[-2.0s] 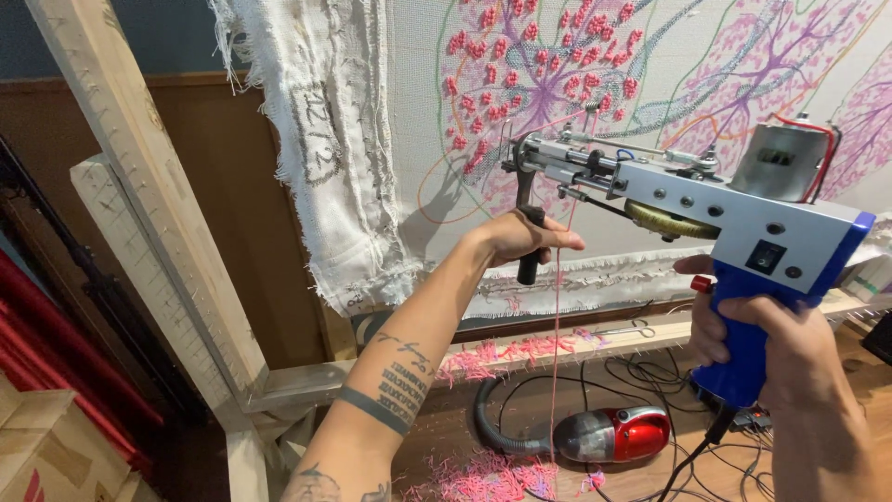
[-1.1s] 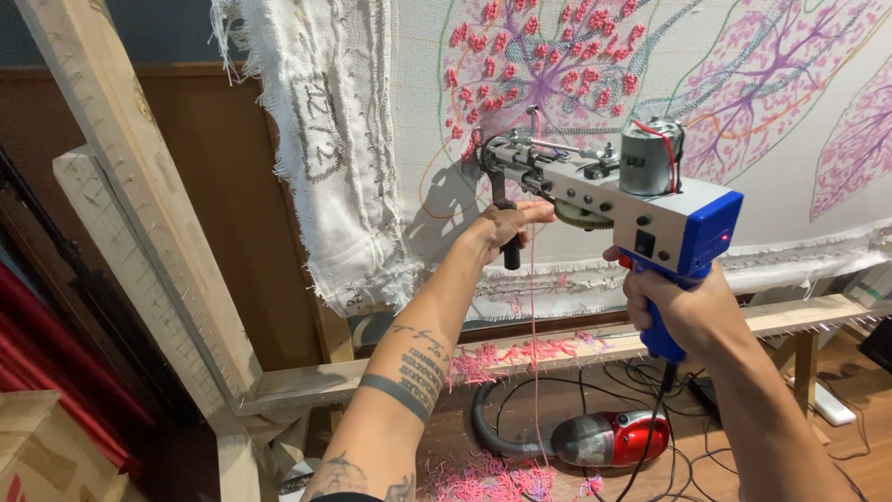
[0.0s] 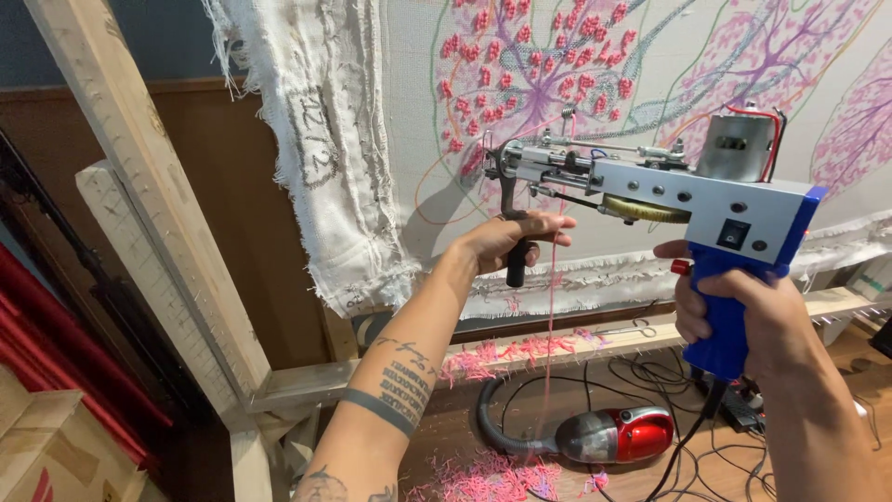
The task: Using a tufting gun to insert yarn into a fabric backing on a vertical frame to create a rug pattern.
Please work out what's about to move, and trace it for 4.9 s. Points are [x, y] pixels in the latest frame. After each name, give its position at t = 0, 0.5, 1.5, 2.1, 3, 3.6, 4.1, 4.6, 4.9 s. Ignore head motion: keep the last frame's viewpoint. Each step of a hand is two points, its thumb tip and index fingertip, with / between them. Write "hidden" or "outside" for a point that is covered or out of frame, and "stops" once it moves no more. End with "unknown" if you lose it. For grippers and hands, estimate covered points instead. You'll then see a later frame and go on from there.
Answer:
blue and silver tufting gun: [676, 199] [709, 202] [612, 206] [599, 187] [715, 221] [743, 202] [733, 211] stops
left hand: [557, 219]/[571, 225] [577, 242]/[580, 245] [540, 210]/[530, 215] [535, 195]/[528, 200] [591, 219]/[595, 229] [496, 163]/[488, 148] [501, 170]/[502, 171] [497, 164]/[499, 165] [513, 171]/[500, 156]
right hand: [709, 290]/[665, 249] [741, 297]/[698, 256] [607, 279]/[590, 255] [597, 262]/[585, 244] [743, 311]/[697, 263] [756, 299]/[707, 251] [748, 296]/[704, 255] stops

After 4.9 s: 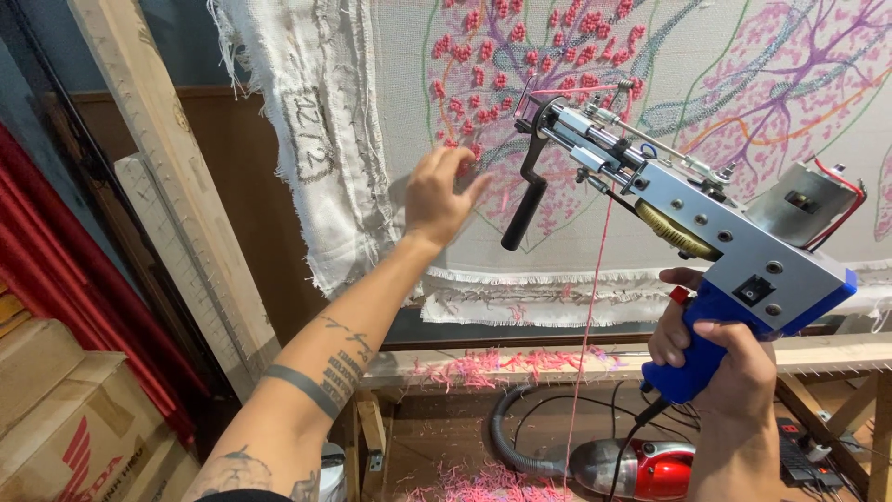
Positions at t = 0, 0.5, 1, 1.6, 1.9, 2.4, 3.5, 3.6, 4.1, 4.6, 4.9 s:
blue and silver tufting gun: [697, 226] [701, 221] [688, 240] [630, 270] [618, 265] [614, 251] [597, 253] [596, 254] [612, 269] [627, 238] [625, 199]
left hand: [489, 174]/[476, 159] [490, 166]/[489, 166] [528, 239]/[534, 239] [503, 294]/[516, 290] [491, 285]/[504, 284] [473, 274]/[484, 262] [477, 298]/[484, 298] [475, 289]/[485, 293] [475, 290]/[490, 291] [481, 245]/[505, 246] [491, 218]/[505, 235]
right hand: [704, 326]/[666, 273] [707, 328]/[668, 275] [709, 334]/[651, 288] [682, 339]/[638, 308] [651, 312]/[643, 305] [682, 298]/[640, 281] [662, 300]/[631, 294] [653, 305]/[636, 287] [649, 340]/[629, 334] [633, 306]/[634, 302] [621, 265]/[625, 272]

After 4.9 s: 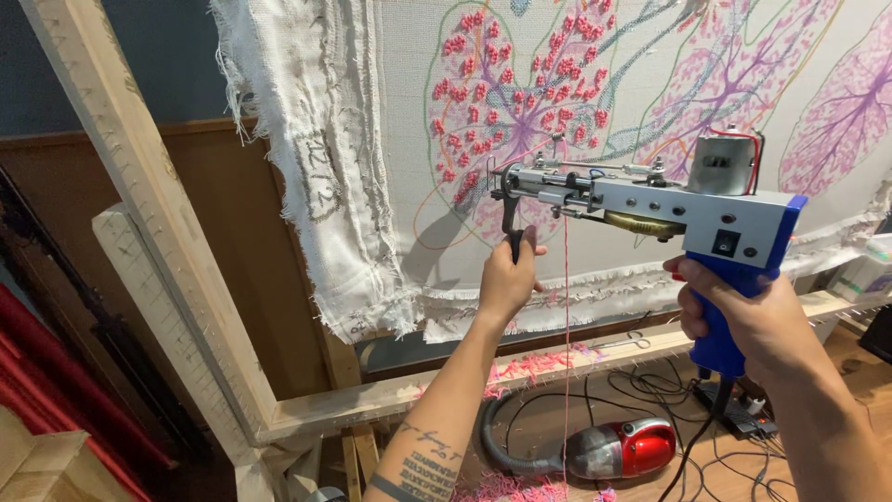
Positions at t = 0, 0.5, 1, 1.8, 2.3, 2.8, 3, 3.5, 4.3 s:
blue and silver tufting gun: [666, 213] [649, 215] [597, 203] [658, 196] [695, 207] [673, 208] [656, 205] [615, 192] [669, 184]
left hand: [531, 238]/[538, 252] [521, 228]/[530, 252] [504, 216]/[515, 227] [554, 229]/[558, 222] [582, 248]/[579, 230] [571, 251]/[570, 255] [565, 245]/[562, 251] [548, 224]/[545, 230] [559, 218]/[564, 227]
right hand: [684, 269]/[679, 274] [656, 272]/[651, 275] [597, 249]/[607, 270] [667, 254]/[660, 249] [707, 276]/[696, 264] [687, 266]/[678, 263] [671, 262]/[663, 259] [620, 248]/[626, 253] [680, 248]/[672, 244]

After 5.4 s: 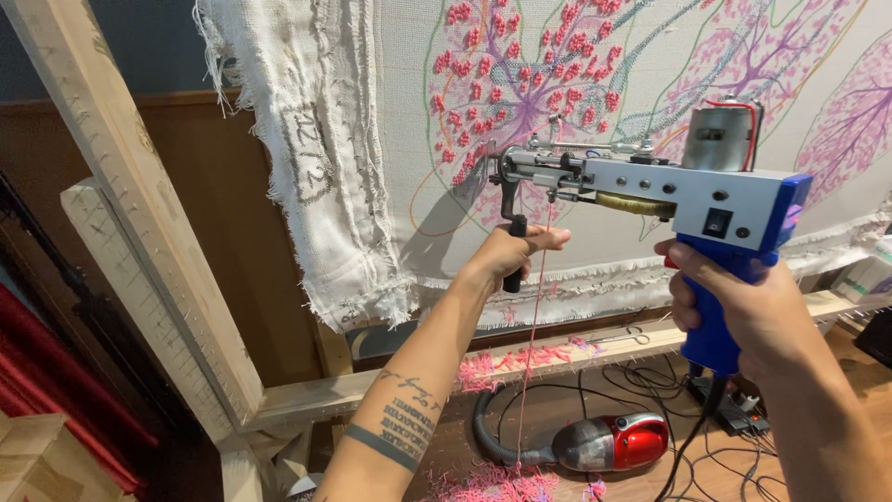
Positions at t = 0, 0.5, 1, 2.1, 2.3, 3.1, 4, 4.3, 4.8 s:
blue and silver tufting gun: [666, 192] [615, 186] [630, 172] [682, 201] [672, 195] [624, 175] [724, 193] [752, 198] [761, 206]
left hand: [566, 237]/[560, 242] [541, 217]/[538, 219] [545, 209]/[544, 208] [575, 251]/[569, 253] [571, 248]/[564, 250] [548, 210]/[543, 212] [592, 230]/[596, 220] [600, 230]/[602, 232] [611, 241]/[613, 241]
right hand: [676, 256]/[669, 253] [610, 246]/[617, 247] [631, 232]/[626, 233] [695, 263]/[685, 260] [684, 256]/[675, 254] [622, 230]/[621, 235] [736, 261]/[717, 254] [762, 269]/[735, 258] [776, 282]/[747, 269]

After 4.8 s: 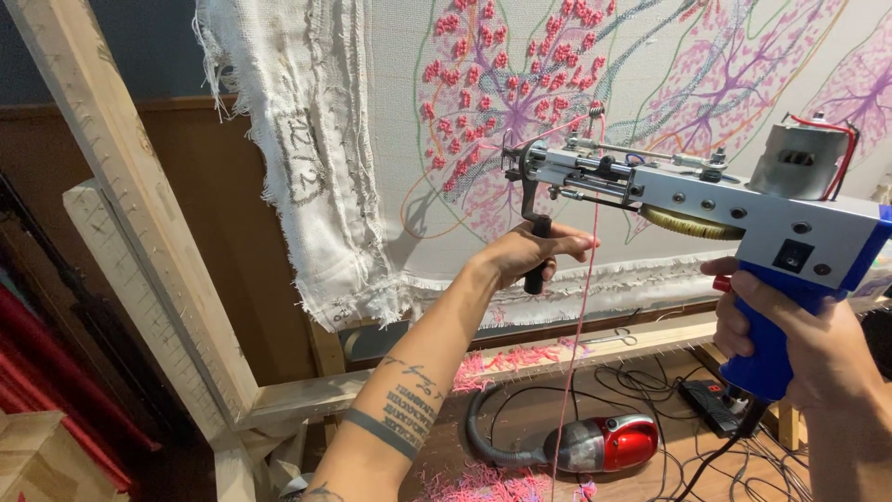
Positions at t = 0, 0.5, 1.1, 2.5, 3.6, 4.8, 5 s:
blue and silver tufting gun: [725, 209] [753, 216] [725, 222] [681, 209] [604, 184] [684, 231] [700, 230]
left hand: [587, 243]/[591, 244] [596, 241]/[607, 248] [579, 271]/[576, 279] [562, 226]/[572, 234] [527, 210]/[530, 209] [567, 238]/[571, 246] [562, 210]/[516, 231]
right hand: [737, 281]/[712, 269] [766, 292]/[742, 274] [746, 293]/[715, 282] [701, 269]/[672, 268] [599, 239]/[598, 249] [700, 292]/[690, 280] [715, 291]/[693, 273]

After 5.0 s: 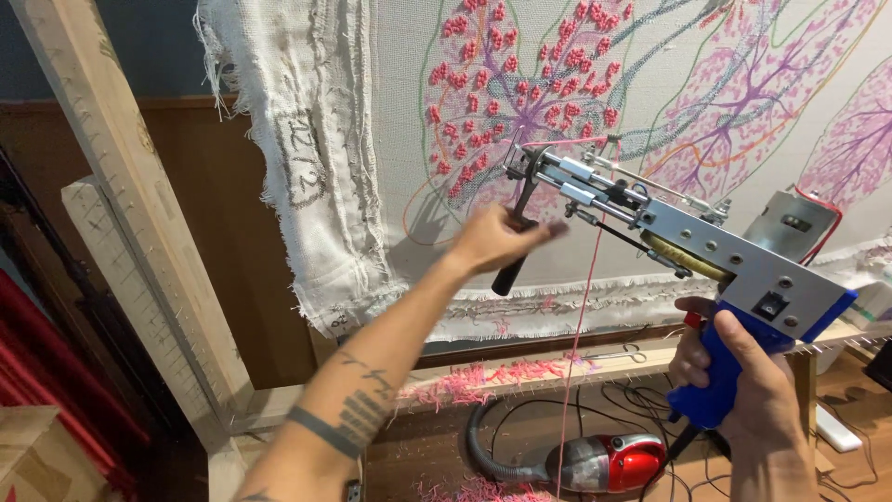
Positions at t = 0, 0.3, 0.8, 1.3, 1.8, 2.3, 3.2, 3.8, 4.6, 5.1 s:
blue and silver tufting gun: [708, 254] [718, 242] [756, 244] [744, 246] [753, 249] [746, 248] [702, 264] stops
left hand: [558, 225]/[511, 245] [483, 171]/[485, 149] [472, 152]/[474, 157] [483, 163]/[481, 161] [488, 170]/[483, 153] [491, 145]/[477, 184] [577, 287]/[572, 289] [572, 296]/[559, 294] [592, 272]/[588, 275] [591, 269]/[586, 275]
right hand: [721, 322]/[698, 300] [734, 309]/[691, 298] [769, 314]/[721, 298] [763, 317]/[714, 300] [770, 319]/[719, 301] [766, 318]/[716, 300] [732, 342]/[698, 316] [730, 345]/[695, 319] stops

